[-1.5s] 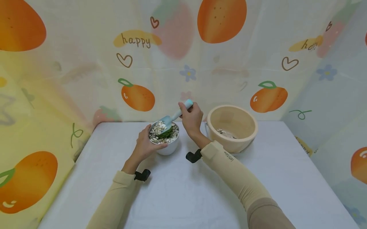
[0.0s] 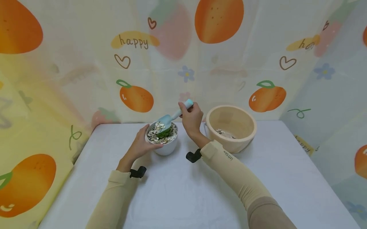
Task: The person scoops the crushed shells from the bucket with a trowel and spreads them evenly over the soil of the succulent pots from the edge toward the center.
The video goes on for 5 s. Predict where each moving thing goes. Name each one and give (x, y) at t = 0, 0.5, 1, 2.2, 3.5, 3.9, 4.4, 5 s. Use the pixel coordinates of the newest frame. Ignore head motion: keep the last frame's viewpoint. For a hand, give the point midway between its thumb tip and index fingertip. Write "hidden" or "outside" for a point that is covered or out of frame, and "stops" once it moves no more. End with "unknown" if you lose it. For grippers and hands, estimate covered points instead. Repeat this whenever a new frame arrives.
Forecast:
light blue trowel: (174, 116) (171, 118) (172, 116) (173, 117) (176, 115) (173, 117) (175, 114) (190, 109)
right hand: (178, 105) (175, 108) (175, 106) (176, 106) (179, 104) (175, 106) (178, 103) (197, 98)

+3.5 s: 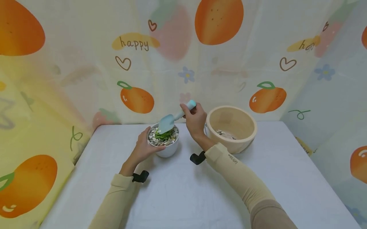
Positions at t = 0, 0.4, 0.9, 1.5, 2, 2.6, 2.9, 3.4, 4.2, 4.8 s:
light blue trowel: (177, 116) (174, 118) (175, 115) (190, 110) (200, 110) (209, 111) (216, 110) (228, 109) (237, 116) (233, 122)
right hand: (180, 105) (176, 107) (178, 104) (197, 99) (208, 97) (219, 97) (226, 97) (240, 96) (242, 100) (233, 108)

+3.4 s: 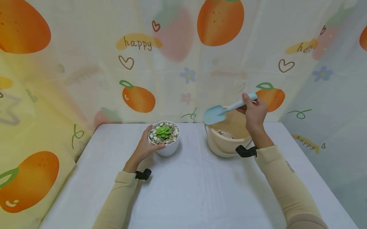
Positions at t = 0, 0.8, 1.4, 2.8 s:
light blue trowel: (229, 109) (237, 115) (233, 121) (234, 127)
right hand: (240, 95) (242, 100) (233, 108) (240, 113)

